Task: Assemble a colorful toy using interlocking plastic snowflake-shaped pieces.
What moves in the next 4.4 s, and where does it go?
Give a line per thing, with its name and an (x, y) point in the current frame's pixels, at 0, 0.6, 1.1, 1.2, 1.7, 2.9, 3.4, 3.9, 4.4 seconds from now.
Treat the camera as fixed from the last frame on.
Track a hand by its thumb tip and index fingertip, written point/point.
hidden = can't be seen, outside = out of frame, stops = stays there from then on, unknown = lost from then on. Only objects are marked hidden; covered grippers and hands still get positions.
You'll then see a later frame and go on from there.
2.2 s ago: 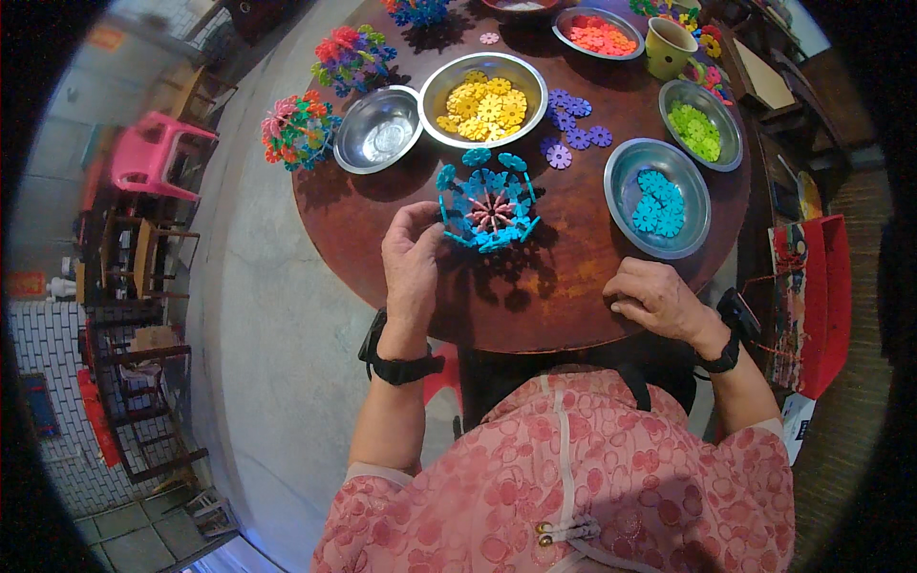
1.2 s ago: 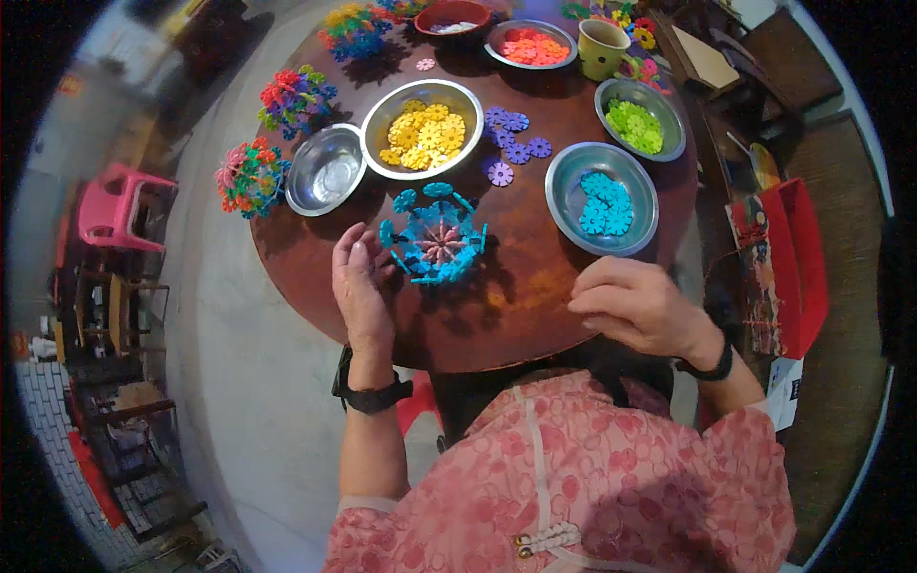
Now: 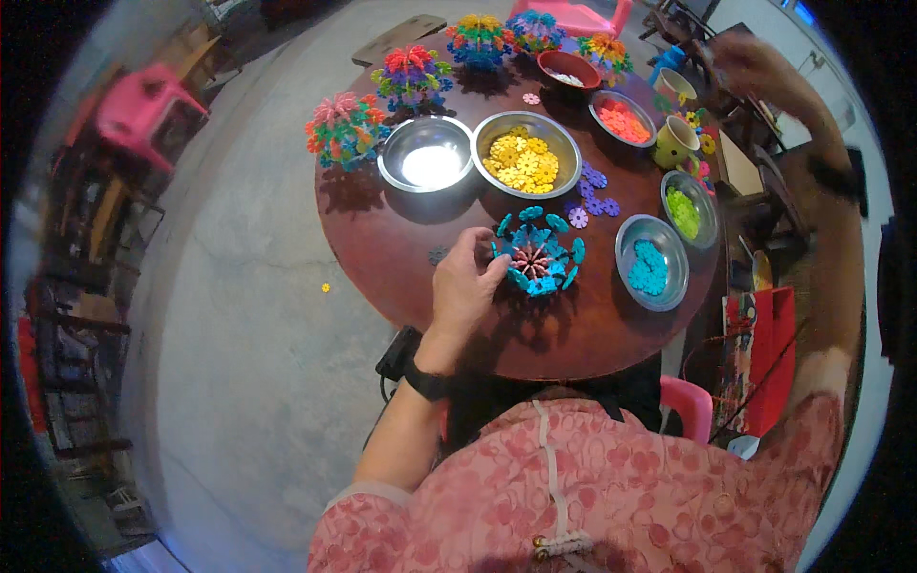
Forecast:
blue and pink snowflake assembly: (537, 255) (533, 252) (525, 254) (533, 253) (528, 259) (532, 276) (551, 296) (550, 304) (550, 308)
dark purple snowflake piece: hidden hidden hidden hidden hidden (621, 262) (586, 274) (585, 285) (575, 286)
left hand: (502, 254)/(484, 233) (508, 260)/(486, 237) (497, 257)/(479, 236) (503, 256)/(486, 235) (493, 255)/(482, 232) (509, 258)/(504, 253) (535, 283)/(529, 276) (537, 288)/(532, 279) (537, 289)/(536, 279)
right hand: (718, 79)/(704, 63) (538, 182)/(528, 171) (580, 149)/(577, 143) (590, 170)/(584, 157) (555, 205)/(542, 189) (629, 267)/(633, 254) (593, 280)/(596, 269) (593, 289)/(597, 277) (583, 290)/(589, 277)

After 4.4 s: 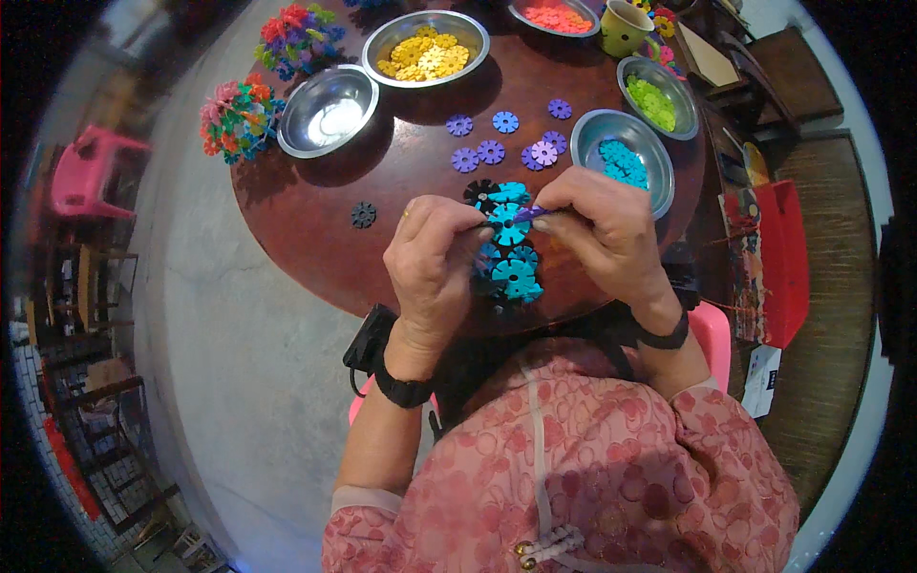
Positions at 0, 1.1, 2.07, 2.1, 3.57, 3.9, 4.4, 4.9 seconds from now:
blue and pink snowflake assembly: (509, 246) (506, 260) (505, 242) (504, 242) (486, 228) (483, 233) (477, 239) (477, 239)
dark purple snowflake piece: (529, 215) (476, 222) (475, 232) (473, 229) (570, 80) (558, 79) (557, 69) (557, 69)
left hand: (484, 227)/(476, 216) (495, 239)/(487, 192) (502, 242)/(498, 203) (502, 240)/(495, 201) (443, 217)/(445, 193) (432, 221)/(436, 183) (433, 194)/(423, 180) (442, 203)/(429, 187)
right hand: (542, 218)/(546, 201) (497, 228)/(481, 200) (507, 232)/(508, 215) (508, 230)/(509, 213) (565, 77)/(578, 75) (558, 71)/(566, 64) (472, 88)/(458, 77) (471, 139)/(454, 132)

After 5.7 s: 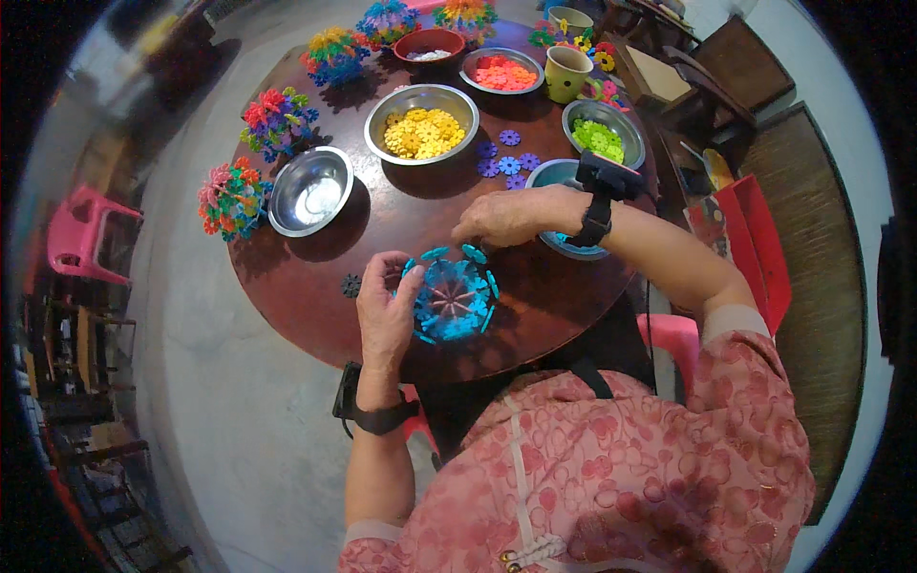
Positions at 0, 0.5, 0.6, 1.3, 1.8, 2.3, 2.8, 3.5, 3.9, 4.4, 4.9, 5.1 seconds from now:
blue and pink snowflake assembly: (453, 297) (453, 297) (453, 297) (453, 297) (453, 302) (460, 301) (463, 303) (464, 302) (474, 316) (471, 313) (464, 313) (459, 309)
steel bowl of yellow pieces: (421, 125) (418, 128) (422, 125) (456, 199) stops
yellow snowflake piece: hidden hidden hidden hidden hidden (506, 257) (495, 279) (477, 287) (493, 295) (478, 301) stops
left hand: (417, 265)/(407, 258) (425, 267)/(418, 259) (419, 263)/(414, 255) (356, 250)/(362, 243) (399, 310)/(398, 289) (439, 303)/(434, 287) (446, 306)/(443, 292) (439, 300)/(433, 292) (450, 320)/(446, 304) (432, 301)/(427, 285) (429, 297)/(425, 279) (419, 296)/(417, 280)
right hand: (485, 243)/(471, 238) (452, 158)/(434, 148) (451, 167)/(427, 152) (497, 229)/(487, 226) (456, 202)/(446, 188) (513, 256)/(506, 239) (502, 282)/(501, 269) (489, 287)/(485, 279) (497, 296)/(501, 288) (492, 296)/(493, 288) (453, 208)/(449, 199) (447, 192)/(437, 181)

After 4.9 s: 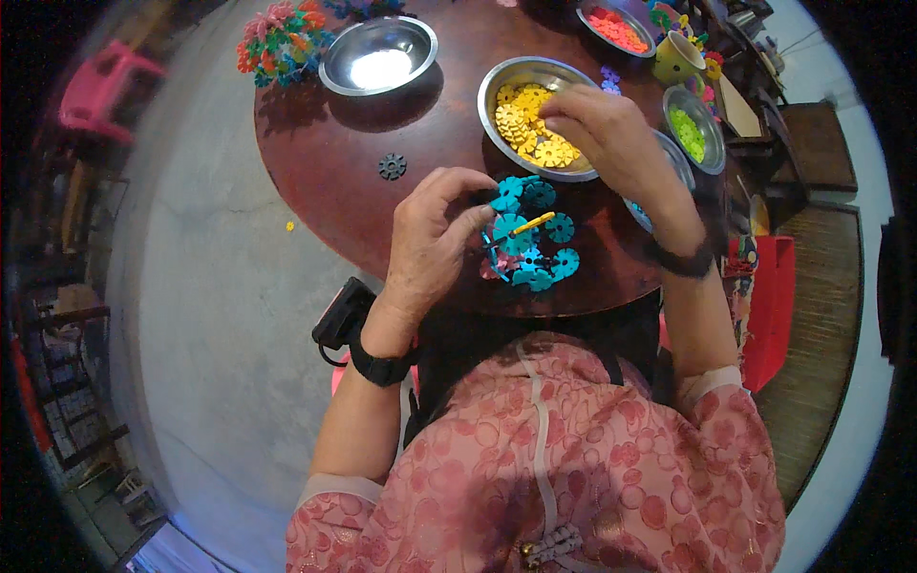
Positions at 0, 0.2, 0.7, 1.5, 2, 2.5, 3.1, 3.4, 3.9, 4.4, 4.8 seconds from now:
blue and pink snowflake assembly: (527, 236) (525, 230) (523, 233) (528, 236) (526, 235) (529, 250) (519, 244) (522, 261) (516, 232) stops
yellow snowflake piece: (533, 223) (534, 224) (537, 240) (543, 247) (545, 245) (554, 262) (554, 269) (550, 296) (548, 277) (550, 281) (554, 271)
yellow snowflake piece: hidden hidden hidden (546, 187) (547, 195) (548, 202) (542, 214) (527, 251) (527, 246) (532, 250) (535, 243)
left hand: (482, 208)/(485, 186) (471, 202)/(476, 184) (472, 218)/(488, 180) (483, 215)/(486, 194) (484, 209)/(480, 196) (493, 212)/(485, 207) (463, 194)/(472, 178) (485, 212)/(492, 193) (474, 206)/(480, 194) (480, 208)/(479, 198) (479, 203)/(475, 199)
right hand: (547, 121)/(542, 112) (528, 110)/(520, 95) (516, 122)/(512, 107) (556, 192)/(563, 180) (557, 196)/(566, 187) (553, 207)/(563, 198) (553, 218)/(561, 208) (544, 250)/(548, 237) (549, 124)/(533, 104) (545, 114)/(542, 102) (567, 118)/(571, 113)

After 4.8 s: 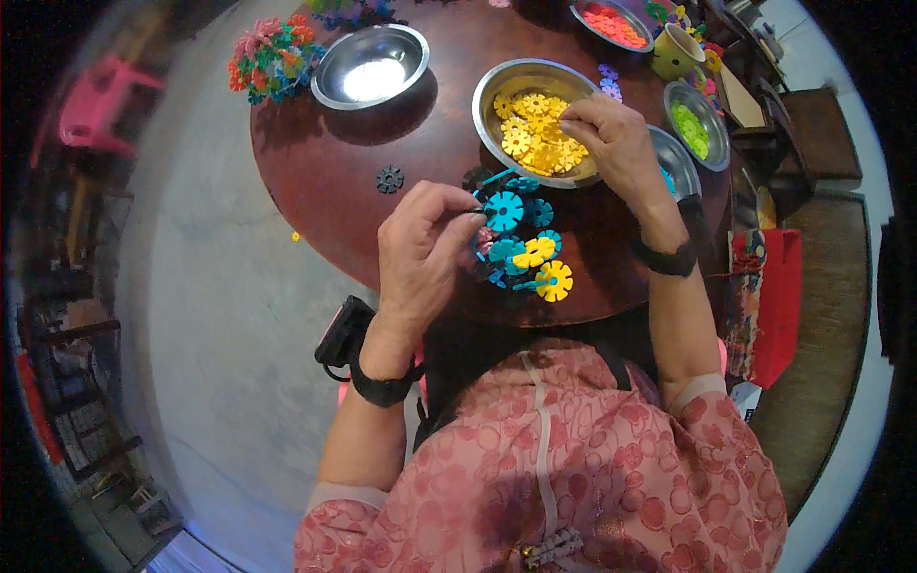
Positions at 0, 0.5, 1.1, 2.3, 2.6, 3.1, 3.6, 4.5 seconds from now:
blue and pink snowflake assembly: (516, 238) (515, 240) (521, 254) (523, 243) (521, 233) (529, 243) (528, 251) (517, 277)
yellow snowflake piece: (555, 281) (562, 280) (559, 299) (580, 272) (581, 257) (591, 260) (590, 273) hidden
yellow snowflake piece: (534, 252) (540, 252) (544, 268) (563, 285) (570, 273) (579, 276) (577, 288) (539, 335)
yellow snowflake piece: (553, 129) (555, 201) (545, 216) (542, 257) (549, 248) (558, 252) (559, 257) (544, 304)
yellow snowflake piece: hidden hidden hidden hidden (540, 153) (525, 194) (526, 203) (536, 232)
left hand: (477, 215)/(472, 211) (474, 215)/(471, 215) (484, 225)/(475, 218) (480, 238)/(482, 198) (486, 235)/(477, 189) (509, 240)/(492, 197) (511, 244)/(495, 200) (522, 264)/(517, 213)
right hand: (564, 120)/(568, 115) (569, 199)/(566, 189) (555, 219)/(559, 205) (556, 146)/(554, 127) (558, 147)/(560, 136) (543, 188)/(543, 185) (542, 201)/(540, 194) (543, 242)/(561, 230)

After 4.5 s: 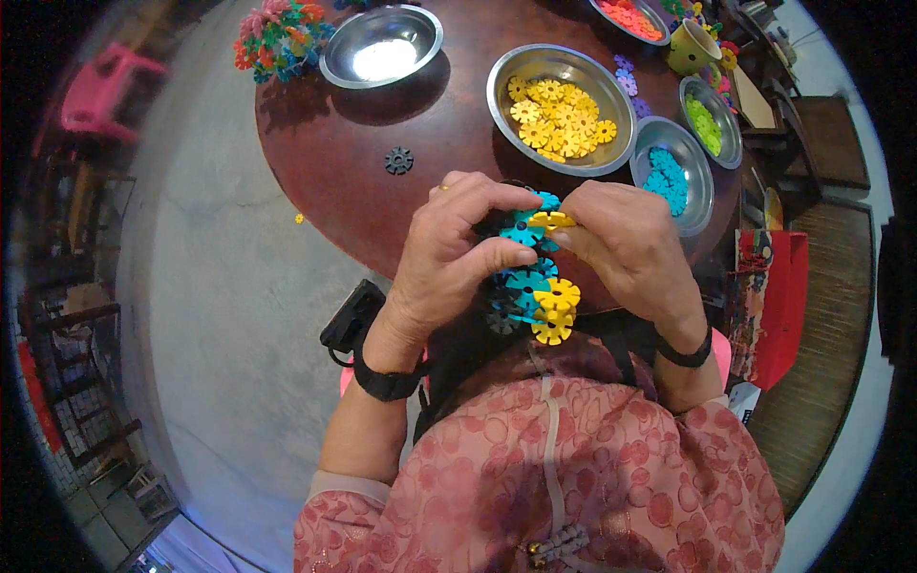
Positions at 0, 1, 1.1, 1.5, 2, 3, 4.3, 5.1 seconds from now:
blue and pink snowflake assembly: (530, 266) (536, 240) (536, 234) (543, 234) (552, 237) (549, 248) (542, 229) (539, 229)
yellow snowflake piece: (552, 327) (585, 259) (586, 254) (594, 243) (603, 245) (600, 265) (594, 233) (590, 234)
yellow snowflake piece: (557, 295) (573, 289) (575, 282) (582, 279) (589, 281) (586, 298) (591, 259) (589, 258)
yellow snowflake piece: (552, 221) (546, 259) (549, 250) (548, 258) (558, 261) (561, 271) (574, 279) (570, 278)
yellow snowflake piece: hidden hidden hidden (540, 136) (571, 193) (567, 203) (559, 239) (553, 235)
left hand: (537, 253)/(532, 200) (497, 211)/(491, 198) (495, 211)/(488, 197) (494, 216)/(509, 172) (495, 218)/(499, 205) (508, 216)/(502, 209) (494, 209)/(491, 192) (488, 202)/(487, 191)
right hand: (559, 231)/(578, 220) (597, 156)/(598, 142) (584, 135)/(582, 120) (546, 130)/(542, 115) (585, 197)/(580, 177) (581, 207)/(581, 191) (561, 125)/(560, 109) (590, 123)/(587, 119)

